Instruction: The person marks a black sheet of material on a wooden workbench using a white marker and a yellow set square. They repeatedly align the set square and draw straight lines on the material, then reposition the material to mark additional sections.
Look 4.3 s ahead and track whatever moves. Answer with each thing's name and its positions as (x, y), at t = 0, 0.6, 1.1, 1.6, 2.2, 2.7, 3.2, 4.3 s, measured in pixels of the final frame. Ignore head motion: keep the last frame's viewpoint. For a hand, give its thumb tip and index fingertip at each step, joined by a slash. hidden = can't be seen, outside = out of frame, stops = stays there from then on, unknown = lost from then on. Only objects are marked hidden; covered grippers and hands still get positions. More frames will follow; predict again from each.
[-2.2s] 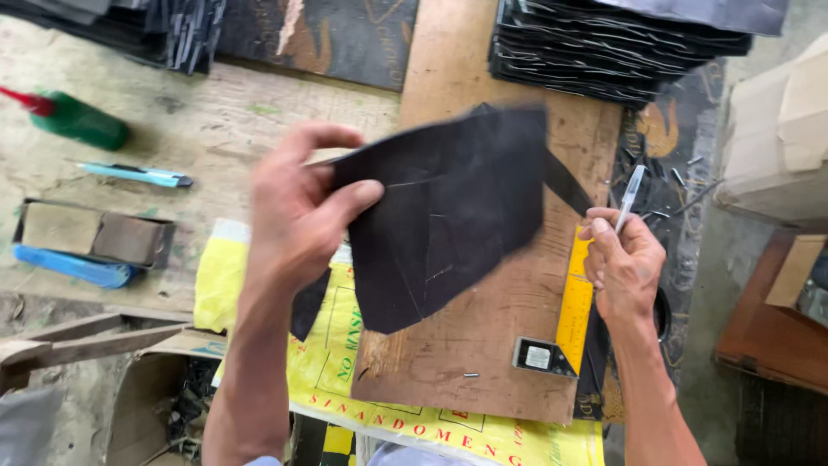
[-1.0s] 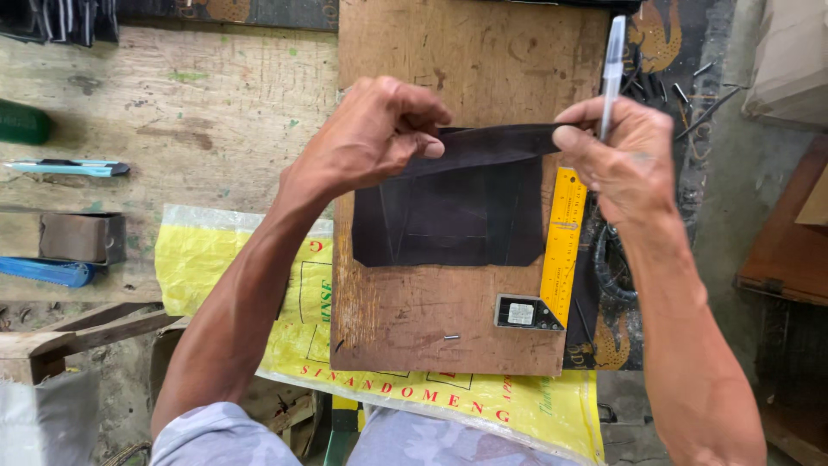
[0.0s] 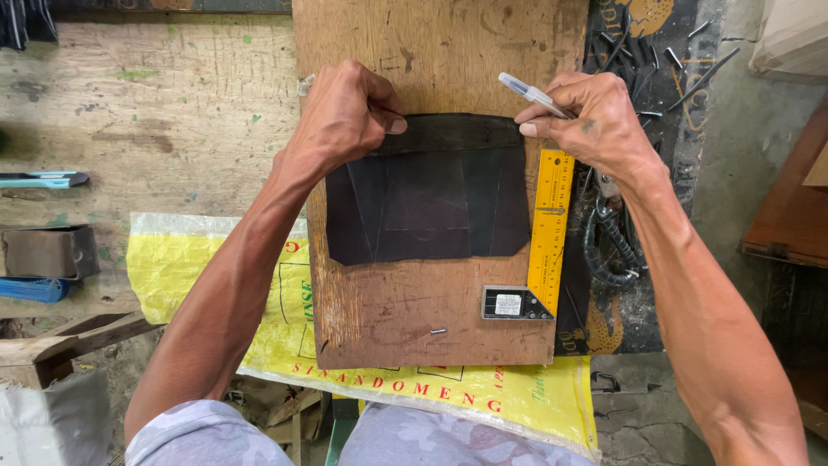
curved black template strip: (442, 132) (428, 141) (417, 159) (422, 164) (396, 170) (400, 169) (411, 163) (421, 144)
white marker pen: (541, 100) (525, 113) (510, 131) (512, 134) (519, 133) (522, 136) (493, 121) (496, 75)
left hand: (393, 121)/(398, 106) (362, 116)/(380, 113) (353, 133)/(371, 129) (361, 142)/(371, 138) (352, 158)/(356, 138) (342, 151)/(357, 143) (356, 162)/(372, 140) (354, 138)/(404, 128)
right hand: (524, 132)/(523, 116) (515, 138)/(520, 127) (508, 153)/(509, 139) (510, 156)/(514, 142) (519, 155)/(524, 144) (521, 158)/(524, 146) (517, 156)/(518, 133) (406, 206)/(404, 150)

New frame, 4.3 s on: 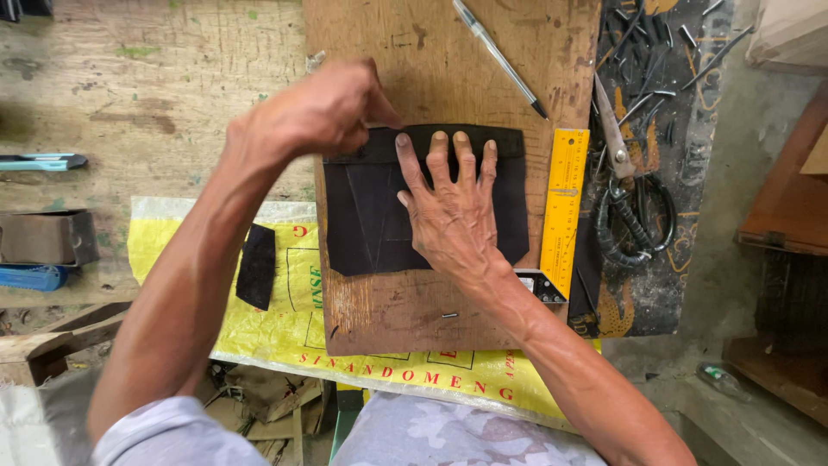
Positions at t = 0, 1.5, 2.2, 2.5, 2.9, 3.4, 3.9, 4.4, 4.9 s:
white marker pen: (498, 56) outside (570, 97) (574, 103) (579, 99) (565, 78) (368, 90) (260, 122) (348, 109)
left hand: (348, 123)/(401, 112) (377, 33)/(377, 39) (533, 136)/(541, 127) (535, 137)/(530, 137) (527, 130)/(544, 127) (522, 113)/(527, 112) (388, 119)/(394, 113) (299, 142)/(299, 138) (347, 132)/(348, 117)
right hand: (403, 194)/(401, 135) (406, 203)/(369, 150) (396, 207)/(370, 147) (398, 205)/(368, 146) (400, 203)/(372, 145) (401, 215)/(390, 156) (403, 204)/(374, 155) (398, 206)/(364, 158) (400, 205)/(366, 154)

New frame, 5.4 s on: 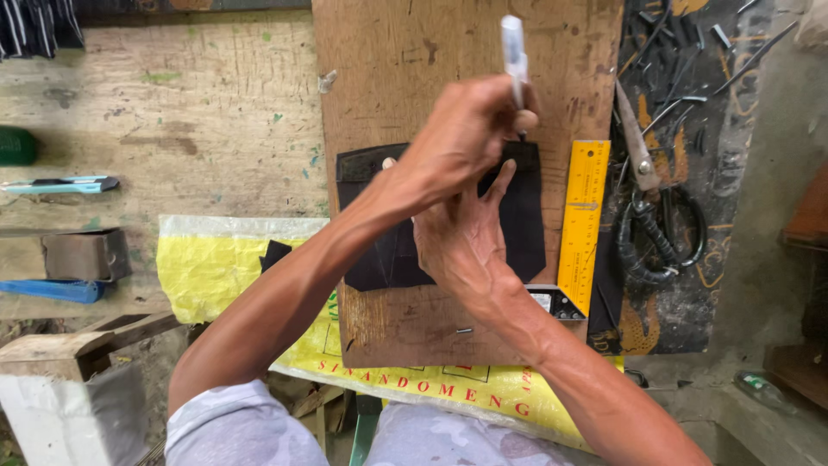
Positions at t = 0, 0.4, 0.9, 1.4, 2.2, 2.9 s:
white marker pen: (516, 71) (540, 72) (514, 81) (479, 94) (312, 178) (299, 82)
left hand: (514, 114)/(528, 114) (541, 117)/(539, 113) (529, 118)/(528, 118) (480, 127)/(479, 133) (334, 172)/(332, 162) (327, 100)/(329, 108)
right hand: (425, 221)/(410, 162) (429, 226)/(397, 163) (425, 223)/(403, 176) (429, 225)/(408, 185) (429, 213)/(391, 165) (428, 209)/(401, 159)

